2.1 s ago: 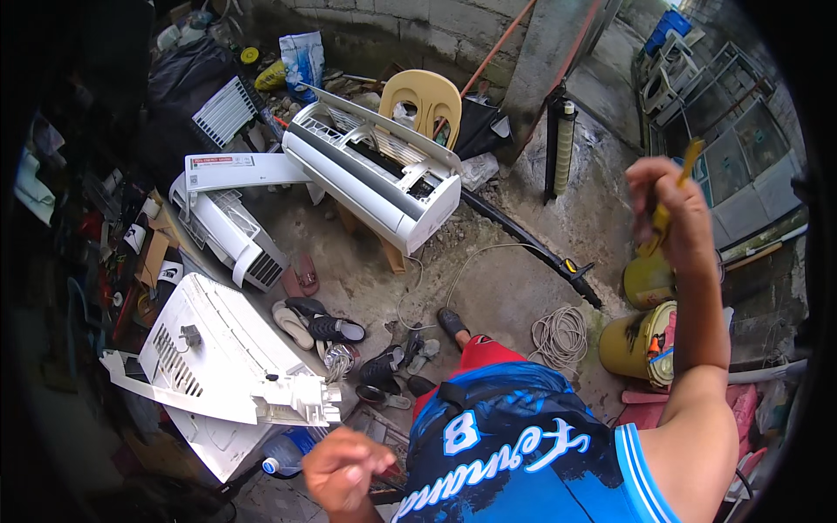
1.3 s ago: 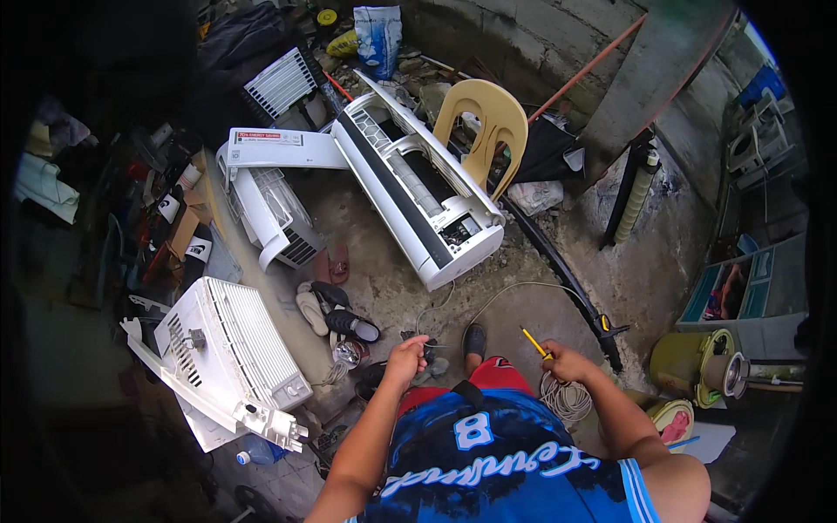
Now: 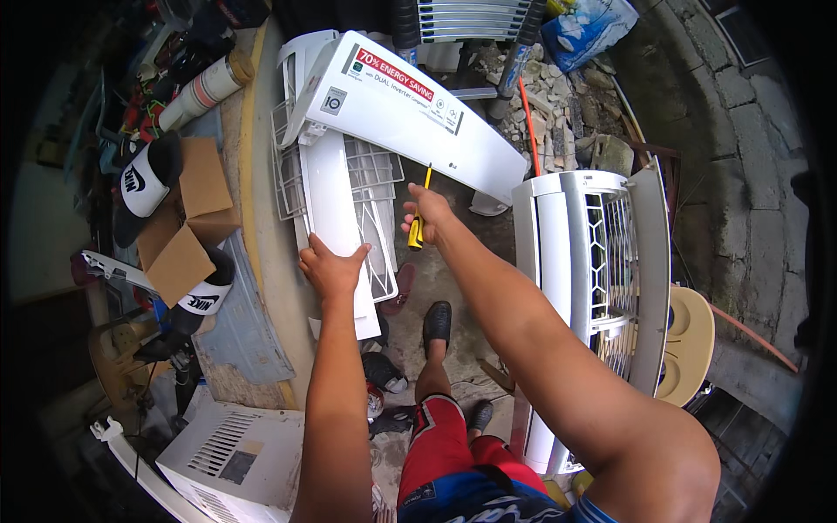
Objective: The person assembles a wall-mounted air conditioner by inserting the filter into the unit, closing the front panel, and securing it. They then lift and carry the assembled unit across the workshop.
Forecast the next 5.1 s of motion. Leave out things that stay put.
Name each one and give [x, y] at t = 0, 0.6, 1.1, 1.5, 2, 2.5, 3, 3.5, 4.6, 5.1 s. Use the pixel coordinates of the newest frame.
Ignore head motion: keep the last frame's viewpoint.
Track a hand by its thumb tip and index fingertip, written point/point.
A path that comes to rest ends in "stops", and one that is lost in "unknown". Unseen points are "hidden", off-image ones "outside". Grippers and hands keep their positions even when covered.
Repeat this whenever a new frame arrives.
yellow screwdriver: [418, 220] [399, 218] [436, 263] [509, 375] [588, 440] outside hidden outside outside [548, 449]
white mesh air filter: [343, 177] [358, 192] [368, 216] [428, 299] [543, 360] outside hidden hidden [594, 512] [590, 396]
white mesh air filter: [343, 180] [358, 195] [365, 220] [426, 302] [541, 362] outside hidden hidden [550, 473] [477, 309]
white air conditioner casing with grille: [340, 216] [331, 224] [318, 228] [331, 221] [343, 215] [351, 221] stops
left hand: [364, 250]/[310, 236] [347, 262]/[301, 242] [337, 262]/[291, 242] [342, 261]/[296, 242] [358, 236]/[338, 226] [658, 491]/[659, 478] [635, 521]/outside outside [531, 499]/[501, 488] [468, 271]/[428, 286]
right hand: [410, 186]/[410, 194] [391, 189]/[390, 194] [421, 245]/[419, 241] [500, 357]/[497, 349] [583, 426]/[577, 418] outside unknown

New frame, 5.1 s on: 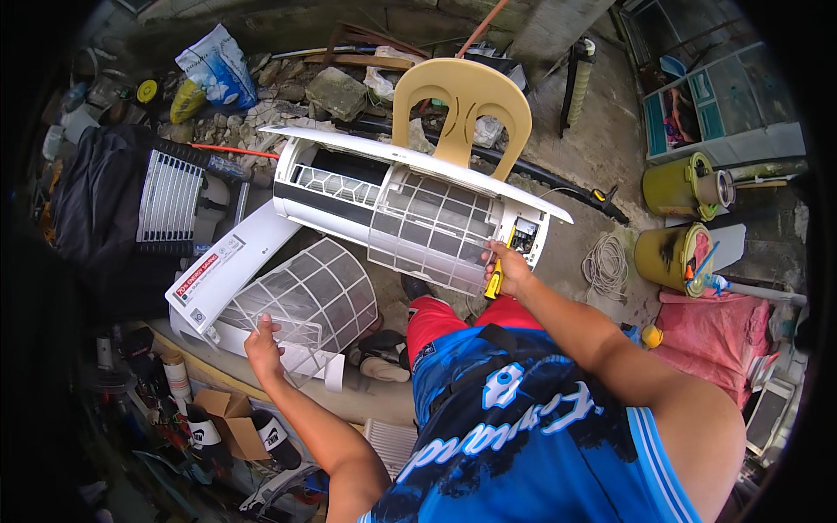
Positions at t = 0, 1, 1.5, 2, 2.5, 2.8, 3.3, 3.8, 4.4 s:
yellow screwdriver: [497, 272] [459, 241] [464, 240] [435, 233] [395, 258] [380, 246] [393, 217] [374, 212] [364, 222]
white mesh air filter: [434, 229] [438, 208] stops
white mesh air filter: [301, 307] [295, 305] [298, 285] [290, 217] [332, 211] [325, 209] [336, 196] [339, 193] [338, 188]
left hand: [264, 313]/[276, 330] [258, 310]/[265, 330] [241, 282]/[248, 303] [235, 201]/[232, 220] [298, 184]/[291, 196] [285, 174]/[285, 185] [287, 178]/[280, 189] [295, 190]/[294, 203] [305, 196]/[299, 193]
right hand: [491, 243]/[484, 247] [459, 257]/[443, 224] [467, 244]/[452, 228] [422, 244]/[430, 241] [374, 239]/[375, 252] [365, 226]/[364, 240] [389, 198]/[393, 195] [371, 222]/[378, 207] [370, 234]/[371, 218]

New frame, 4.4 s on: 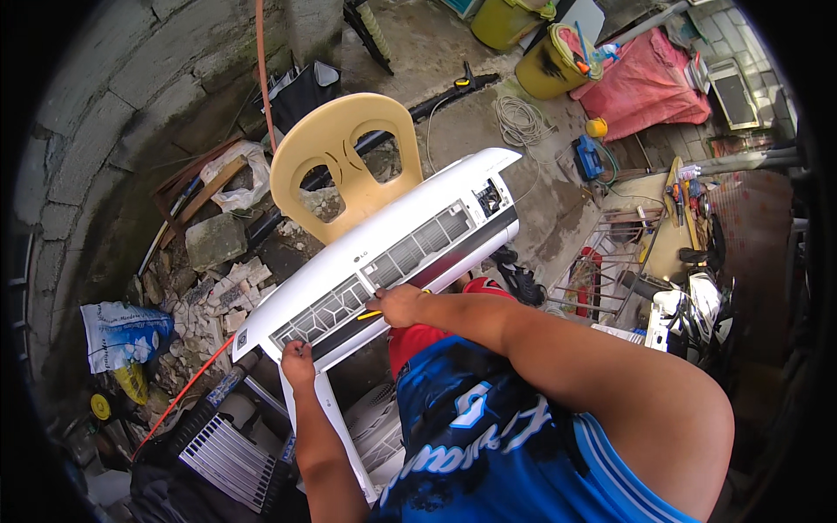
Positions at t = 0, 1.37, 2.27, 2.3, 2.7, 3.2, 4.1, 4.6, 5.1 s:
yellow screwdriver: [373, 314] [367, 313] [395, 294] [394, 293] [401, 291] [380, 340] [419, 312] [400, 302] [369, 299]
white mesh air filter: [323, 314] [319, 313] [323, 313] [322, 313] [325, 310] [326, 402] [342, 330] [337, 328] [326, 311]
left hand: [307, 345]/[301, 348] [319, 350]/[310, 334] [331, 340]/[320, 330] [329, 340]/[315, 331] [301, 344]/[306, 348] [309, 454]/[312, 453] [317, 387]/[324, 384] [304, 376]/[312, 380] [277, 338]/[278, 348]
right hand: [389, 316]/[373, 305] [392, 320]/[365, 302] [400, 306]/[389, 288] [398, 306]/[389, 288] [378, 292]/[381, 293] [383, 349]/[353, 335] [384, 306]/[390, 312] [372, 298]/[383, 298] [381, 305]/[365, 289]

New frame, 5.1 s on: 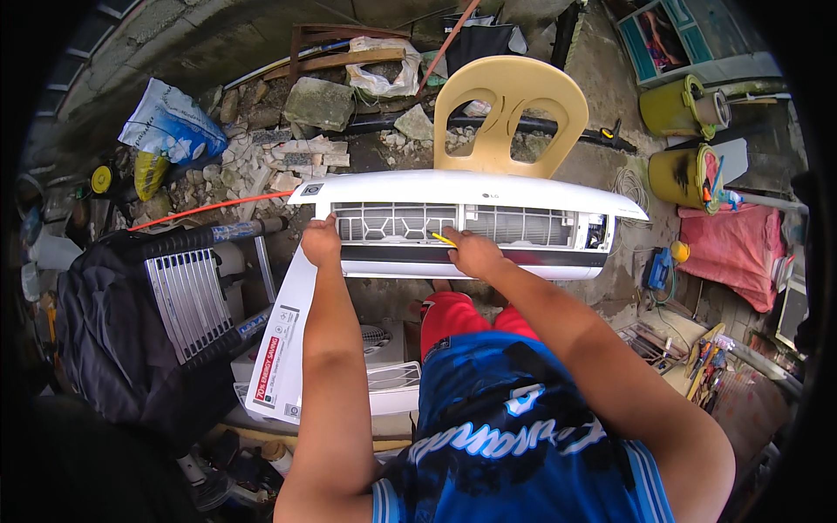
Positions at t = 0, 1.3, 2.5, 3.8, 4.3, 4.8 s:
yellow screwdriver: [446, 241] [642, 249] [599, 264] [598, 276] [602, 342] [644, 319]
white LG air conditioner with black stripe: [466, 225] [475, 221] [467, 223] [492, 222] stops
left hand: [332, 216]/[324, 226] [282, 187]/[287, 196] [327, 249]/[316, 244] [435, 239]/[437, 241] [569, 263]/[564, 262] [615, 256]/[615, 247]
right hand: [454, 253]/[448, 231] [638, 225]/[637, 230] [584, 251]/[596, 250] [594, 259]/[591, 261] [606, 332]/[602, 330] [641, 325]/[641, 315]

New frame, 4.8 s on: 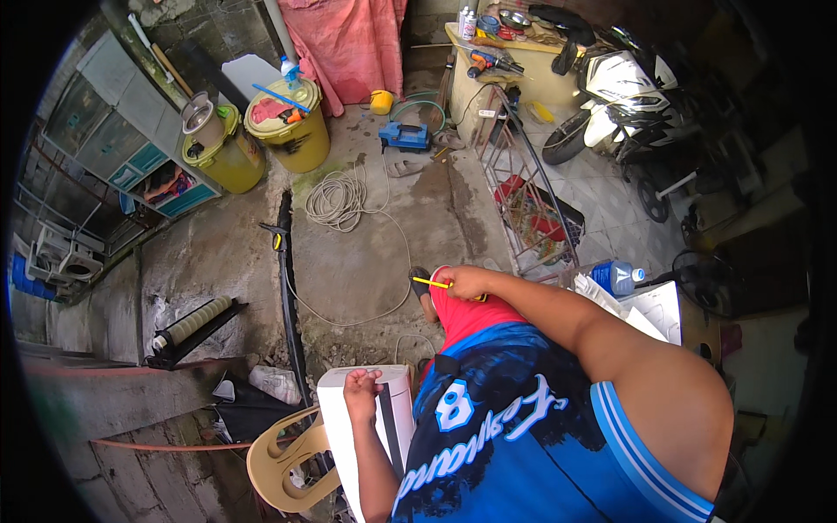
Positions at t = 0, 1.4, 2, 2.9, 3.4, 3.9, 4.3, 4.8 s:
yellow screwdriver: [442, 285] [499, 85] [483, 64] hidden hidden hidden hidden hidden
left hand: [371, 375]/[364, 366] [375, 115]/[376, 119] [421, 218]/[426, 226] [429, 342]/[421, 351] unknown
right hand: [448, 295]/[438, 289] [491, 84]/[494, 87] [489, 66]/[489, 66] [284, 80]/[279, 91] unknown

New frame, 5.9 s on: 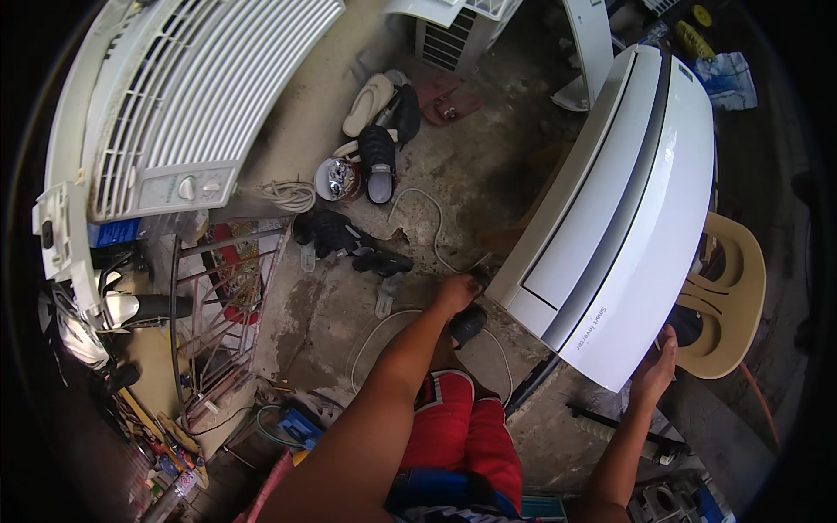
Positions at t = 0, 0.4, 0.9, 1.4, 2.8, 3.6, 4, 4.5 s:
white LG air conditioner with black stripe: [615, 222] [628, 209] [628, 209] [628, 209] [628, 209] hidden hidden hidden
left hand: [479, 288]/[473, 284] [315, 385]/[313, 384] [315, 394]/[313, 385] [240, 415]/[244, 414] [224, 468]/[227, 466] [121, 269]/[125, 269] [120, 268]/[126, 269] [98, 205]/[102, 205]
right hand: [674, 341]/[664, 326] [564, 357]/[561, 361] [506, 364]/[506, 357] [397, 396]/[396, 394] [218, 259]/[225, 240] [205, 245]/[213, 244] [131, 179]/[141, 170] [124, 182]/[131, 180]

